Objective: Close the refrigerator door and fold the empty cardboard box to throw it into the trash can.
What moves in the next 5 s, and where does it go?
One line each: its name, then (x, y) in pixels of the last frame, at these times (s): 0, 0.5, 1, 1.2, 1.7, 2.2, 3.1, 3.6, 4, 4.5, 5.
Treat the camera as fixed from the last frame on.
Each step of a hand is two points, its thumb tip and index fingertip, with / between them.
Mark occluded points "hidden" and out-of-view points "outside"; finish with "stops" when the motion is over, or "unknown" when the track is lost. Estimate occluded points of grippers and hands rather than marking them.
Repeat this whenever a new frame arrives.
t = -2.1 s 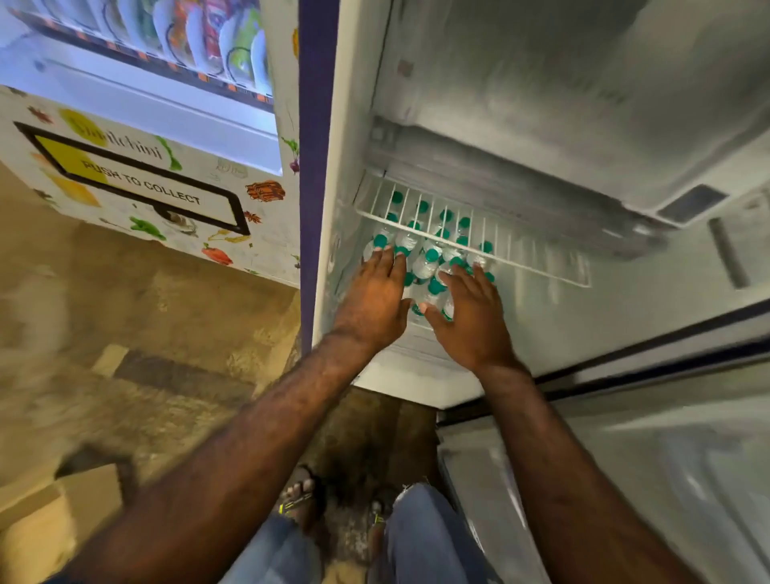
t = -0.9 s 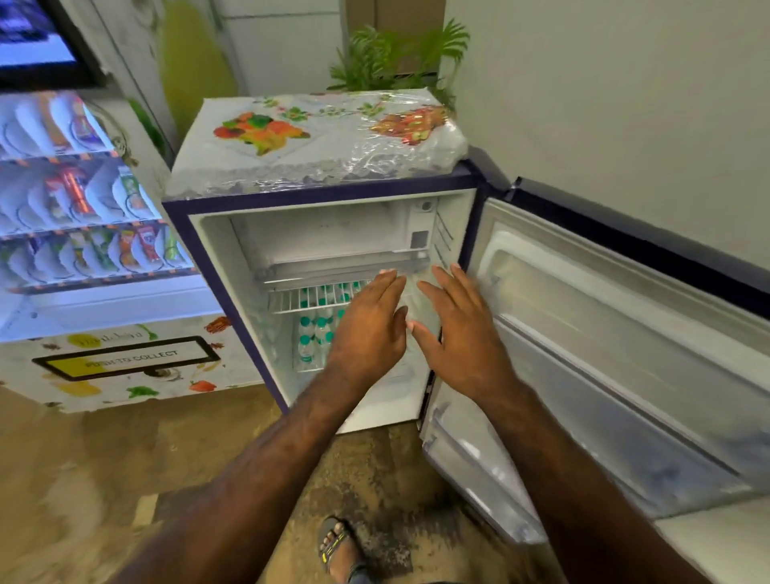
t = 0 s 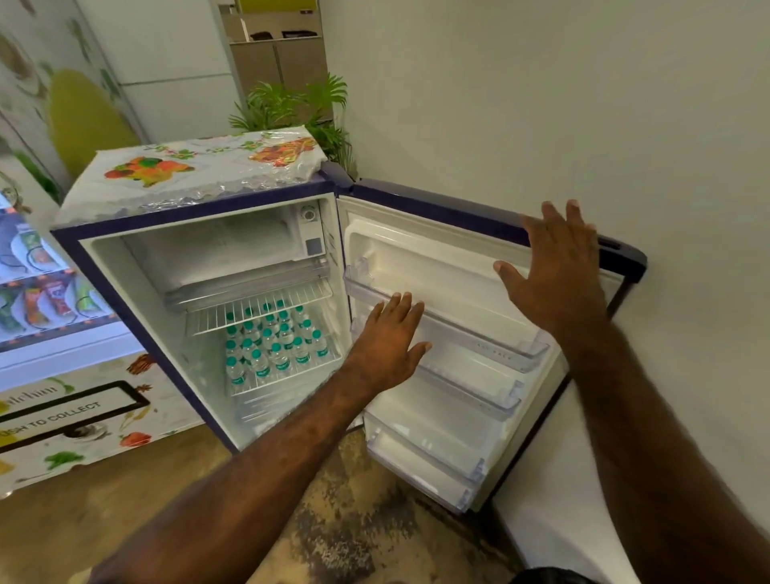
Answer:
purple refrigerator door: (457, 349) (444, 359) (395, 402) (363, 434) (283, 472) (187, 474) (232, 336) (245, 319) (245, 326) (304, 349) (304, 349)
left hand: (428, 339)/(417, 298) (412, 344)/(410, 306) (377, 360)/(385, 323) (383, 375)/(386, 331) (252, 406)/(283, 387) (122, 398)/(119, 338) (86, 280)/(34, 233) (112, 275)/(43, 224) (117, 289)/(42, 247) (42, 460)/outside outside
right hand: (498, 263)/(530, 220) (496, 284)/(536, 244) (440, 319)/(484, 282) (395, 342)/(439, 300) (303, 335)/(315, 332) (147, 334)/(177, 300) (166, 254)/(168, 211) (164, 251)/(170, 204) (155, 261)/(168, 211) (45, 426)/(32, 378) outside

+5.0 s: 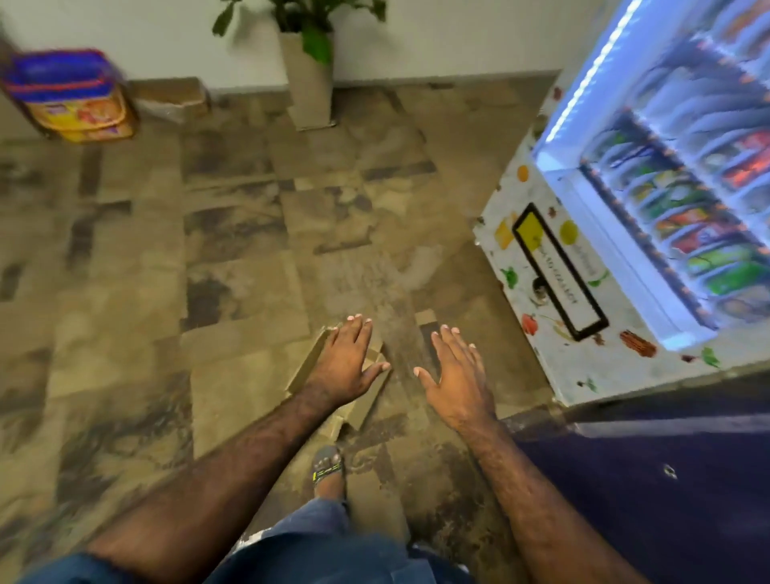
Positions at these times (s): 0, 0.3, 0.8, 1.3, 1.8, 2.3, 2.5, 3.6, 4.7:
empty cardboard box: (349, 405) (349, 405) (349, 405) (349, 405) (330, 366) (331, 366) (332, 364) (376, 249) (478, 268)
left hand: (388, 361)/(366, 322) (326, 370)/(306, 343) (326, 371)/(305, 357) (322, 390)/(305, 382) (300, 393)/(283, 400) (297, 394)/(288, 399) (298, 391)/(290, 396) (302, 283)/(312, 286) (401, 264)/(389, 281)
right hand: (418, 366)/(437, 330) (357, 366)/(367, 334) (346, 364)/(350, 339) (355, 388)/(360, 368) (352, 391)/(365, 392) (360, 393)/(361, 398) (362, 384)/(365, 393) (425, 283)/(426, 304) (535, 349)/(517, 370)

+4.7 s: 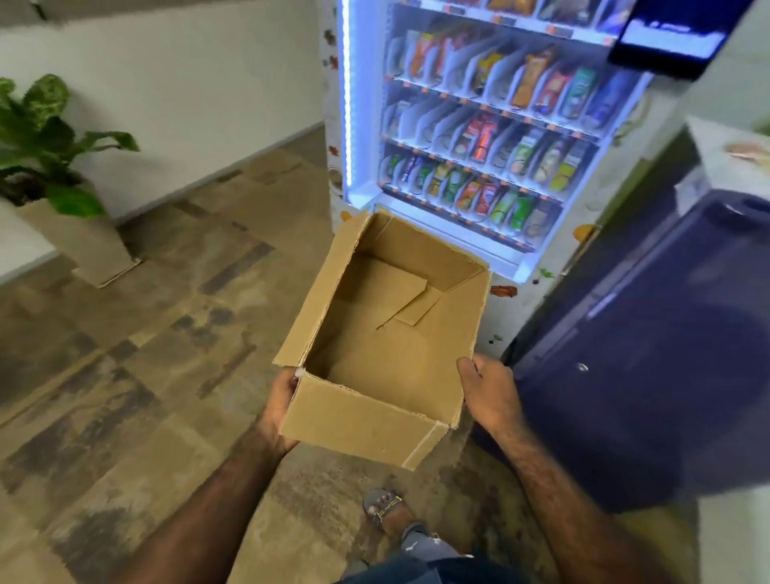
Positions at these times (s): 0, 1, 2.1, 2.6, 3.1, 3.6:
empty cardboard box: (387, 335) (714, 572) hidden hidden hidden hidden
left hand: (320, 370)/(320, 393) (527, 474)/(550, 495) outside outside unknown
right hand: (466, 363)/(466, 389) outside outside unknown

